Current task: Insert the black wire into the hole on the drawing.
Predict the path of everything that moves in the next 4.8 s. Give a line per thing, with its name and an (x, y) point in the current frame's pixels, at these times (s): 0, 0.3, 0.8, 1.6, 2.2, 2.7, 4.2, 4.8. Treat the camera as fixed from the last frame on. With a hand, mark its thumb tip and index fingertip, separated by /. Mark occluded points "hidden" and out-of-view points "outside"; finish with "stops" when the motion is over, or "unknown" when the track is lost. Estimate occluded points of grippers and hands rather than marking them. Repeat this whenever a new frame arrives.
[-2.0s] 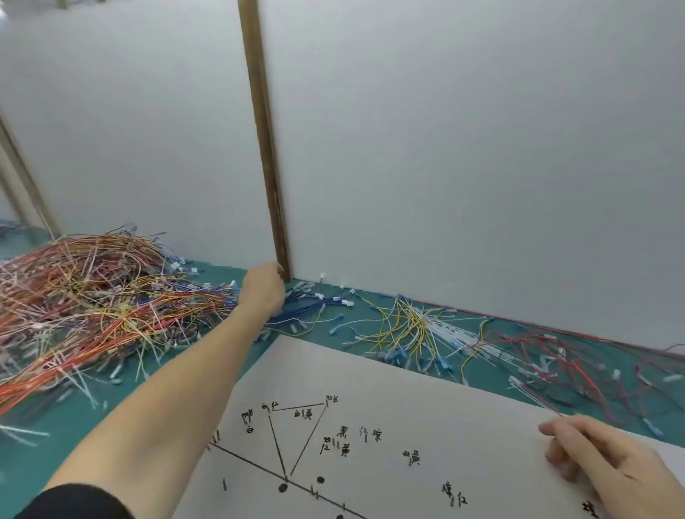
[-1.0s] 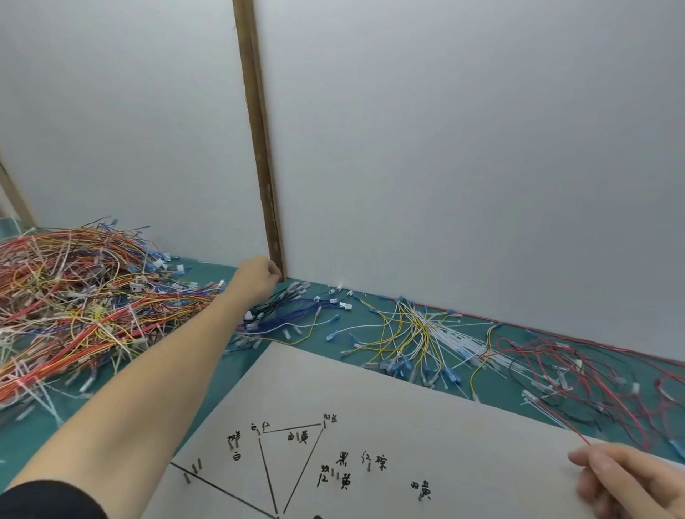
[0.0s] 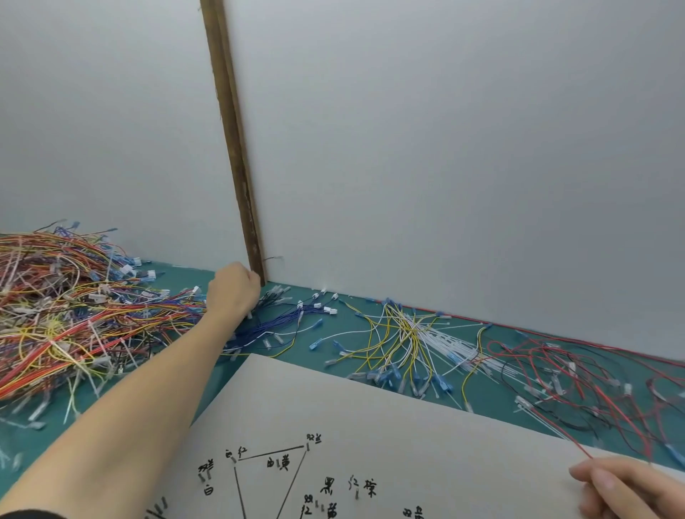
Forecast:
red wire: (584, 452) (585, 451) (590, 456) (624, 489) stops
black wire: (260, 262) (238, 218) (338, 294) (366, 470) (399, 515) outside outside outside
left hand: (249, 272)/(246, 286) (239, 223)/(241, 227) (337, 301)/(339, 313) (354, 480)/(361, 498) (350, 462)/(368, 488) (363, 460)/(362, 463) (326, 473)/(332, 469) (331, 487)/(332, 468)
right hand: (591, 485)/(566, 479) (590, 485)/(577, 499) (596, 486)/(582, 497) outside (408, 481)/(396, 497) outside outside outside

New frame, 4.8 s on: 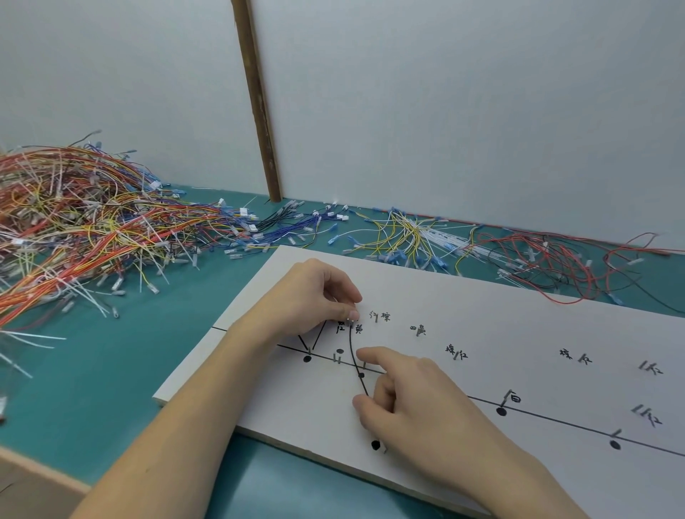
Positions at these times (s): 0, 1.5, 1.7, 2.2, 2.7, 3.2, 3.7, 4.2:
black wire: (360, 376) (377, 376) (402, 383) (425, 394) (396, 407) (413, 404) (411, 405) (402, 381)
left hand: (357, 315)/(358, 303) (369, 330)/(368, 327) (389, 333)/(388, 330) (405, 339)/(406, 333) (400, 332)/(408, 325) (401, 334)/(408, 333) (404, 333)/(406, 334) (291, 221)/(302, 215)
right hand: (356, 392)/(345, 346) (398, 386)/(380, 374) (426, 393)/(406, 379) (430, 413)/(428, 383) (390, 414)/(388, 392) (423, 373)/(415, 381) (413, 361)/(412, 360) (406, 367)/(396, 345)

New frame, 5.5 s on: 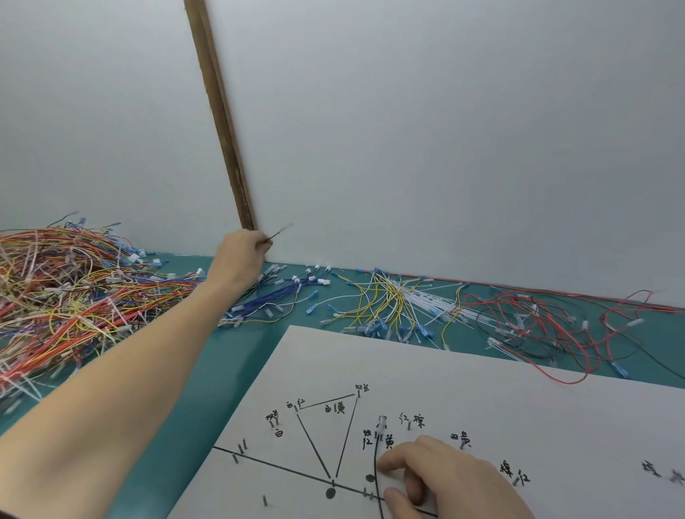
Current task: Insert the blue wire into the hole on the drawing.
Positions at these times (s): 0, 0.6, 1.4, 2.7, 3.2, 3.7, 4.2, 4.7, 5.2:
black wire: (264, 242) (366, 297) (257, 274) hidden hidden hidden hidden hidden hidden
blue double wire with white connector: hidden hidden hidden (226, 193) (227, 198) (240, 206) (236, 220) (244, 233) (235, 206)
left hand: (263, 242)/(266, 246) (372, 278)/(389, 281) (252, 278)/(256, 274) (220, 189)/(228, 192) (214, 198)/(220, 195) (227, 196)/(241, 206) (241, 235)/(221, 212) (249, 231)/(235, 232) (231, 196)/(245, 209)
right hand: (379, 467)/(379, 435) (395, 443)/(396, 416) (391, 453)/(381, 454) (398, 447)/(386, 451) (398, 447)/(387, 455) (397, 453)/(386, 456) stops

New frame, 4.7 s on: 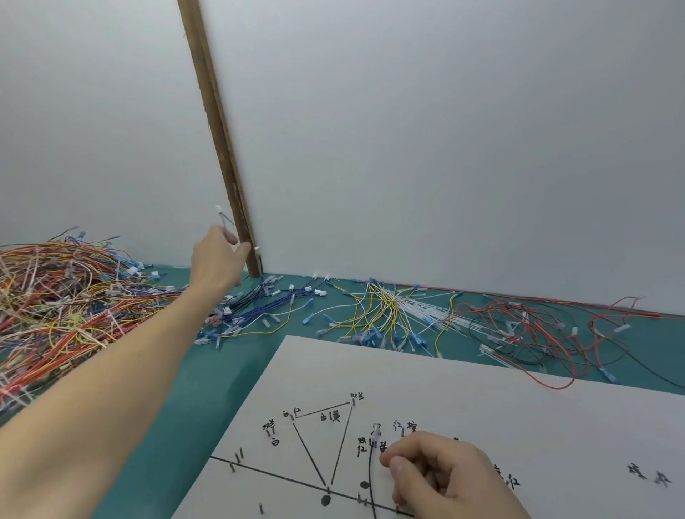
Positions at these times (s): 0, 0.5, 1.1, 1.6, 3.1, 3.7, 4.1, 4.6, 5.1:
blue double wire with white connector: (242, 245) (233, 220) (232, 216) (260, 244) (214, 282) (229, 307) (271, 257) (275, 271) (269, 283)
black wire: hidden hidden hidden hidden hidden hidden hidden (284, 340) (255, 359)
left hand: (247, 244)/(233, 245) (229, 210)/(242, 222) (234, 203)/(248, 222) (256, 218)/(266, 236) (223, 308)/(226, 267) (235, 311)/(235, 305) (259, 233)/(263, 247) (257, 232)/(259, 253) (256, 271)/(246, 288)

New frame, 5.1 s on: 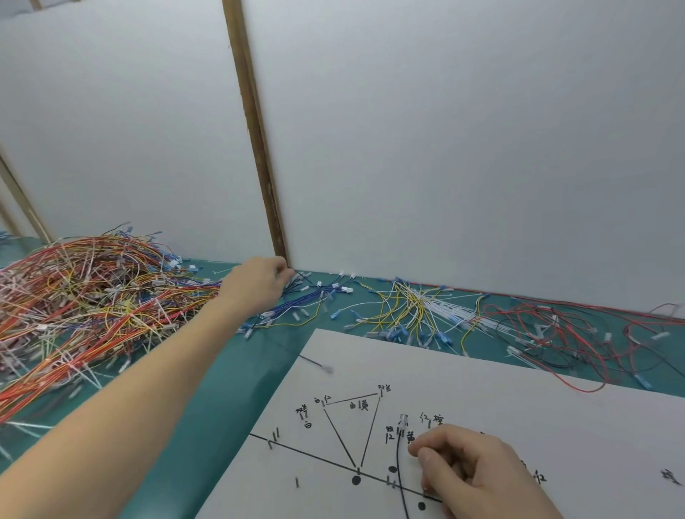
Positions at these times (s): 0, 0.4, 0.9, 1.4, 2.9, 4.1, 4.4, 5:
blue double wire with white connector: (302, 278) (270, 288) (376, 306) (455, 318) (497, 378) (533, 428) (512, 438) (487, 460)
black wire: (287, 349) (281, 355) (321, 387) (328, 423) (344, 434) (280, 229) (282, 290) hidden
left hand: (289, 267)/(280, 282) (271, 255)/(274, 277) (360, 210)/(358, 246) (384, 253)/(401, 278) (435, 326)/(437, 321) (307, 206)/(312, 198) (262, 296)/(292, 284) (504, 386)/(512, 399)
right hand: (417, 455)/(407, 453) (418, 452)/(406, 452) (424, 366)/(427, 316) (451, 320)/(424, 331) (425, 291)/(421, 287) (598, 324)/(570, 328) (566, 345)/(536, 349) (531, 368)/(509, 348)

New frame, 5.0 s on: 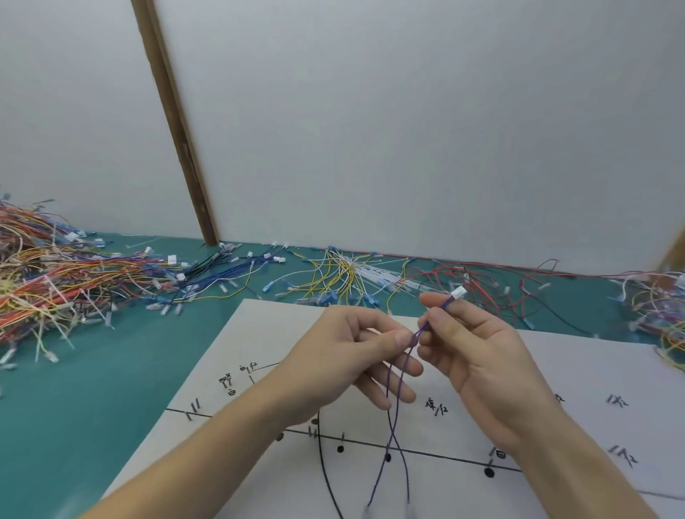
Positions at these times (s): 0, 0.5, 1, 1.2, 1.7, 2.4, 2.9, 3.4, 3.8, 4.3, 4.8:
blue double wire with white connector: (394, 399) (416, 411) (408, 415) (417, 424) (439, 417) (357, 376) (326, 427) (307, 445) (301, 447) (297, 443) (290, 452)
left hand: (411, 333)/(417, 343) (410, 361)/(405, 358) (389, 333)/(394, 315) (393, 338)/(408, 322) (374, 326)/(365, 328) (280, 272)/(289, 278) (312, 328)/(315, 321) (311, 343)/(318, 339) (309, 346)/(317, 344) (311, 344)/(313, 347) (297, 329)/(301, 336)
right hand: (433, 315)/(417, 299) (416, 331)/(405, 324) (406, 343)/(381, 333) (395, 354)/(384, 353) (387, 355)/(372, 373) (344, 392)/(324, 389) (311, 435)/(310, 376) (265, 492)/(281, 409) (265, 500)/(309, 402) (260, 501)/(280, 420) (256, 517)/(271, 441)

